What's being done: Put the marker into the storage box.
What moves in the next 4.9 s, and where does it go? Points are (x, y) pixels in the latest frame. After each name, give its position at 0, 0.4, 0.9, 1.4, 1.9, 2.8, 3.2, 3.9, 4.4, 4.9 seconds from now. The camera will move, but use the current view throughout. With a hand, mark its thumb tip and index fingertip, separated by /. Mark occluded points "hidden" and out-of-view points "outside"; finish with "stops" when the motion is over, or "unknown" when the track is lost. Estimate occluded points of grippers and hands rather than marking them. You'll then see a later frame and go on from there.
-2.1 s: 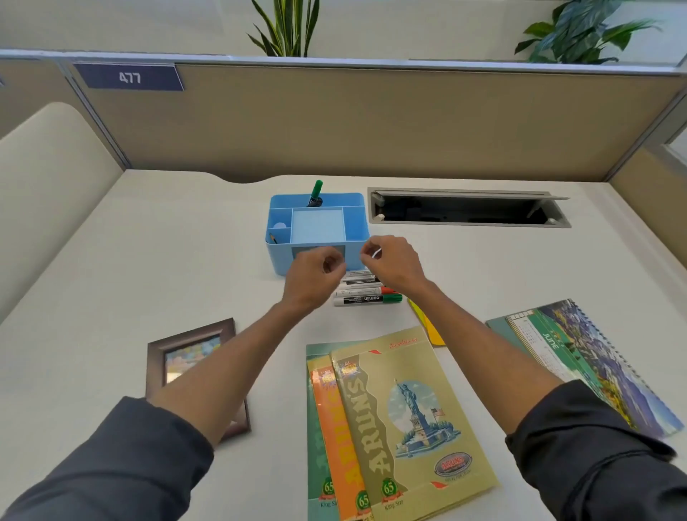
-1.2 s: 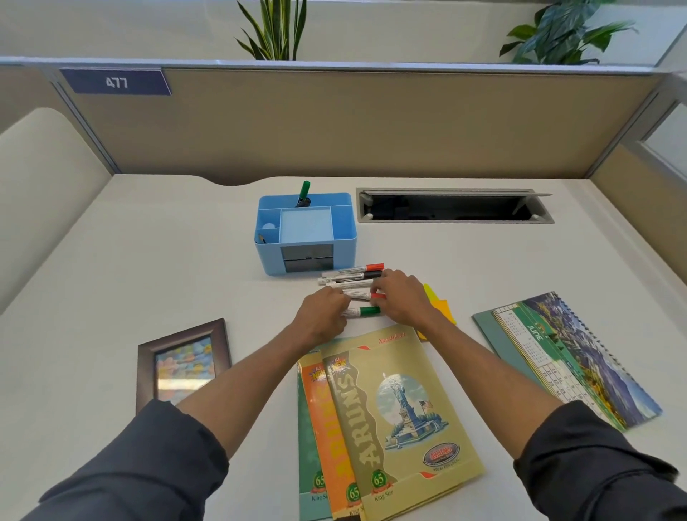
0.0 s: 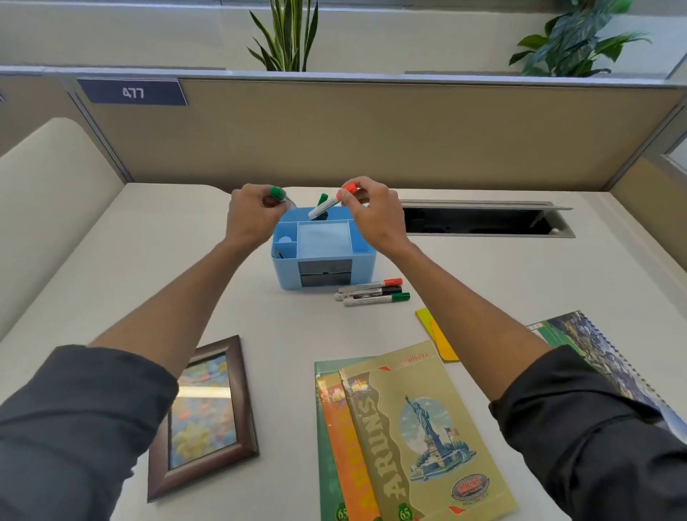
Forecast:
green-capped white marker: (284, 200) (286, 208) (311, 214) stops
red-capped white marker: (333, 201) (313, 213) (320, 211) stops
black-capped white marker: (369, 292) (369, 292) (369, 292) (369, 292) (369, 292) (366, 299) (332, 272) (281, 199) (282, 210) (282, 210)
green-capped white marker: (377, 300) (377, 300) (377, 300) (377, 300) (377, 300) (380, 301) (373, 267) (319, 198) (304, 209) (304, 209)
left hand: (285, 204)/(287, 204) (291, 216)/(285, 208) (305, 216)/(298, 205) (357, 264)/(354, 261) (377, 301)/(381, 288) (359, 300)/(363, 285) (340, 266)/(334, 255) (281, 197)/(275, 194) (283, 211)/(270, 194) (287, 218)/(279, 205)
right hand: (341, 188)/(343, 192) (325, 193)/(328, 185) (356, 219)/(354, 220) (384, 258)/(384, 260) (398, 301)/(398, 290) (389, 301)/(388, 296) (374, 242)/(376, 240) (329, 189)/(326, 189) (332, 210)/(329, 202) (357, 248)/(372, 256)

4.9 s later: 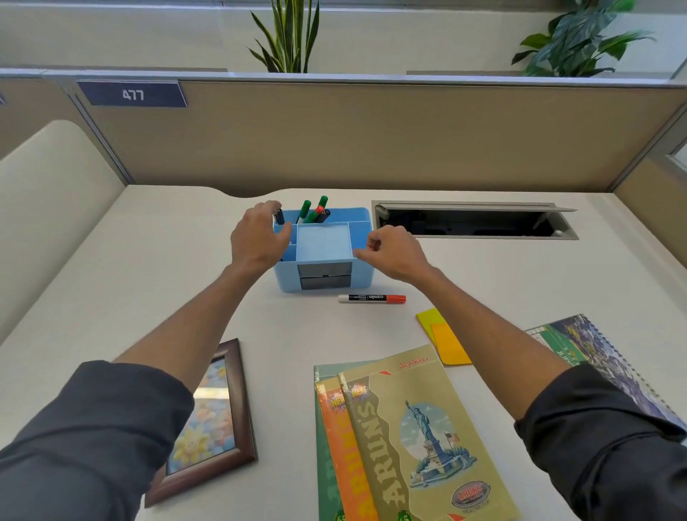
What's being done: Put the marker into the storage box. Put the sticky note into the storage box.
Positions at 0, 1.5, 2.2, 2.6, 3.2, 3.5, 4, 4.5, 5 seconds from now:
red-capped white marker: (372, 299) (344, 241) (309, 203) (304, 214) stops
left hand: (286, 221)/(278, 208) (257, 261)/(255, 254) (254, 276)/(250, 264) (254, 277)/(250, 263) (267, 287)/(261, 272) (283, 307)/(278, 290) (307, 343)/(305, 325) (320, 363)/(314, 343) (324, 368)/(318, 348)
right hand: (356, 251)/(371, 259) (352, 228)/(352, 230) (312, 192)/(314, 192) (319, 203)/(314, 192) (370, 234)/(367, 230) (407, 275)/(409, 267) (445, 349)/(448, 308) (443, 333)/(442, 321) (437, 330)/(433, 311)

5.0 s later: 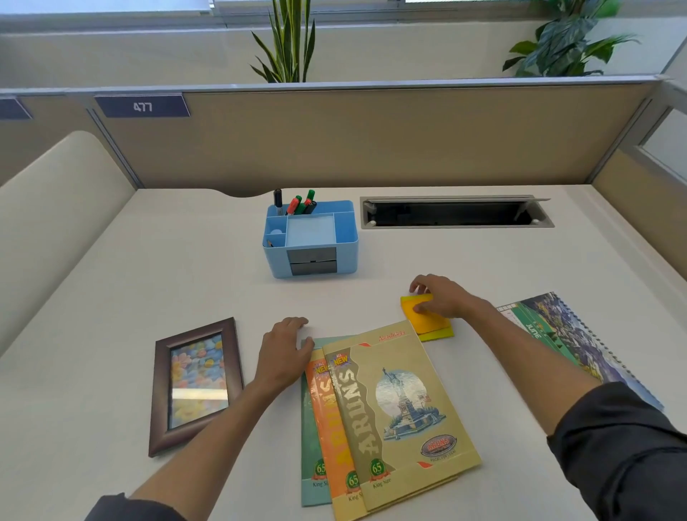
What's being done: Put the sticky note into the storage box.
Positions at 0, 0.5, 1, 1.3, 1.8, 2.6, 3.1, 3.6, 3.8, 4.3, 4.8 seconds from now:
yellow and orange sticky notes: (427, 316) (427, 328) (414, 283) (391, 274) (366, 256) (352, 218) (337, 190) stops
blue storage box: (311, 238) (311, 238) (311, 238) (311, 238) (311, 238) (311, 238) (311, 238) (311, 238) (312, 233) (316, 212) (317, 198)
left hand: (309, 339)/(306, 324) (325, 335)/(322, 320) (376, 302)/(363, 283) (380, 276)/(377, 273) (352, 253)/(350, 249) (304, 264)/(308, 265) (290, 270)/(294, 268) (277, 257)/(270, 237) (278, 261)/(270, 233) (277, 241)/(277, 209) (281, 228)/(283, 193)
right hand: (415, 308)/(412, 292) (417, 317)/(423, 306) (413, 260)/(415, 250) (393, 250)/(397, 240) (381, 242)/(384, 239) (359, 213)/(364, 217) (360, 222)/(366, 221) (350, 253)/(355, 239) (355, 268)/(357, 239) (357, 240)/(357, 214) (353, 224)/(356, 196)

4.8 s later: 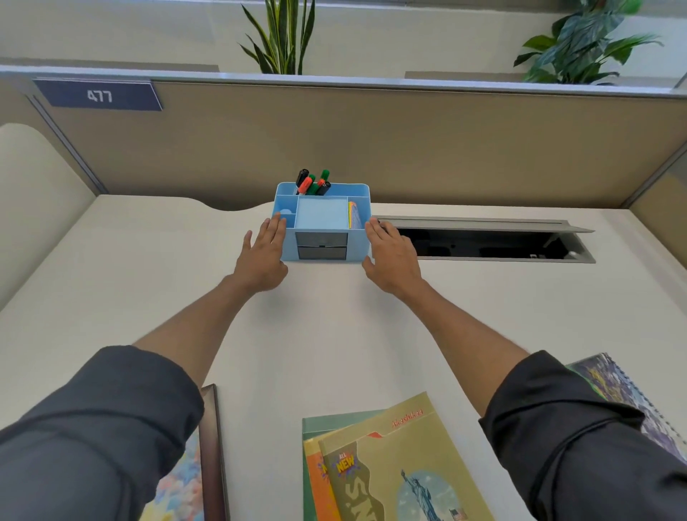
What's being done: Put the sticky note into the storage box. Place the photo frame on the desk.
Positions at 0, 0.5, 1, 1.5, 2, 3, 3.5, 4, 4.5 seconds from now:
brown photo frame: (180, 478) (180, 478) (180, 478) (163, 491) (183, 504) (231, 395) (236, 343) (215, 281) (197, 246)
left hand: (276, 259)/(280, 216) (266, 285)/(254, 241) (207, 393)/(180, 362) (156, 486)/(100, 500) (178, 500)/(137, 517) (214, 423)/(216, 387) (223, 370)/(223, 346) (207, 308)/(206, 296) (193, 272)/(191, 261)
right hand: (366, 258)/(370, 223) (345, 272)/(366, 233) (337, 382)/(345, 355) (335, 429)/(340, 397) (262, 470)/(269, 424) (275, 382)/(269, 355) (269, 341)/(262, 332) (252, 302)/(262, 295) (230, 267)/(247, 268)

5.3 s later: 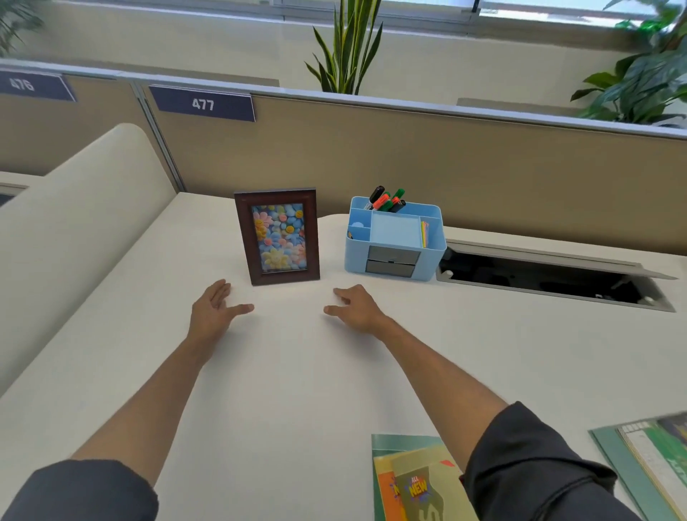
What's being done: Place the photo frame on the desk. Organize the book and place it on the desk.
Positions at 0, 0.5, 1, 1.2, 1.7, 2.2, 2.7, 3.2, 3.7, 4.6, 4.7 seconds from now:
stack of notebooks: (426, 490) (426, 490) (426, 490) (426, 490) (426, 490) (420, 500) (424, 486) (436, 405) (440, 406) (403, 422) (400, 422)
left hand: (253, 308)/(225, 284) (273, 375)/(255, 344) (286, 431)/(259, 396) (304, 458)/(270, 422) outside outside/(382, 513) outside/(418, 516) (452, 480)/(456, 436) (450, 487)/(451, 438) (396, 441)/(380, 426) (392, 436)/(372, 424)
right hand: (323, 309)/(336, 291) (353, 357)/(357, 326) (391, 382)/(413, 381) (414, 394)/(431, 389) (501, 485)/(531, 467) outside outside/(530, 515) (534, 491)/(563, 439) (537, 503)/(557, 464) (460, 460)/(468, 459) (459, 452)/(485, 477)

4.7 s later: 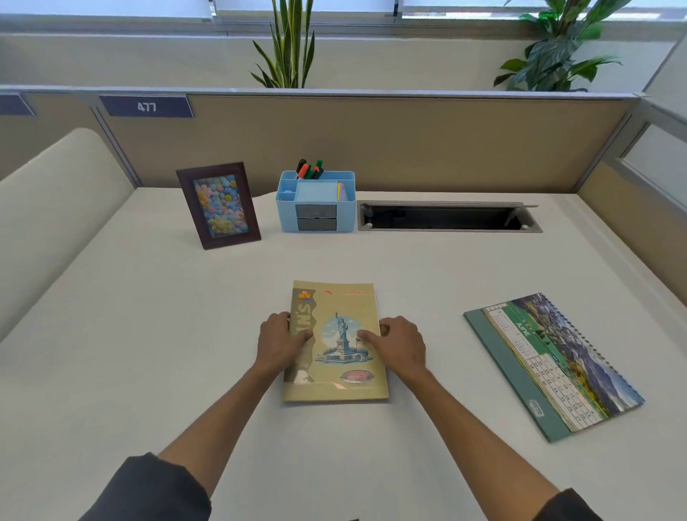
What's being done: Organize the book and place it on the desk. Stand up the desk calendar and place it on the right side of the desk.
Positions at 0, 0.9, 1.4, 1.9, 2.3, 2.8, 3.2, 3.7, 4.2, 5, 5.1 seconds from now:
stack of notebooks: (335, 341) (283, 321) (211, 286) (210, 266) (210, 280) (208, 287) stops
spiral-bound desk calendar: (553, 363) (553, 363) (553, 363) (553, 363) (553, 363) (553, 363) (553, 363) (553, 363) (553, 363) (519, 360) (518, 362)
left hand: (311, 331)/(298, 327) (251, 381)/(237, 356) (177, 341)/(174, 326) (173, 315)/(173, 301) (169, 332)/(170, 314) (176, 345)/(140, 299) (272, 378)/(273, 336) (381, 373)/(371, 334) (485, 353)/(474, 320) (491, 343)/(473, 322) (492, 338)/(475, 320)
right hand: (359, 332)/(378, 345) (306, 374)/(317, 338) (230, 325)/(248, 301) (222, 305)/(242, 283) (222, 322)/(239, 297) (230, 353)/(263, 298) (305, 368)/(320, 324) (415, 367)/(424, 350) (569, 406)/(584, 401) (587, 401)/(591, 410) (579, 400)/(583, 406)

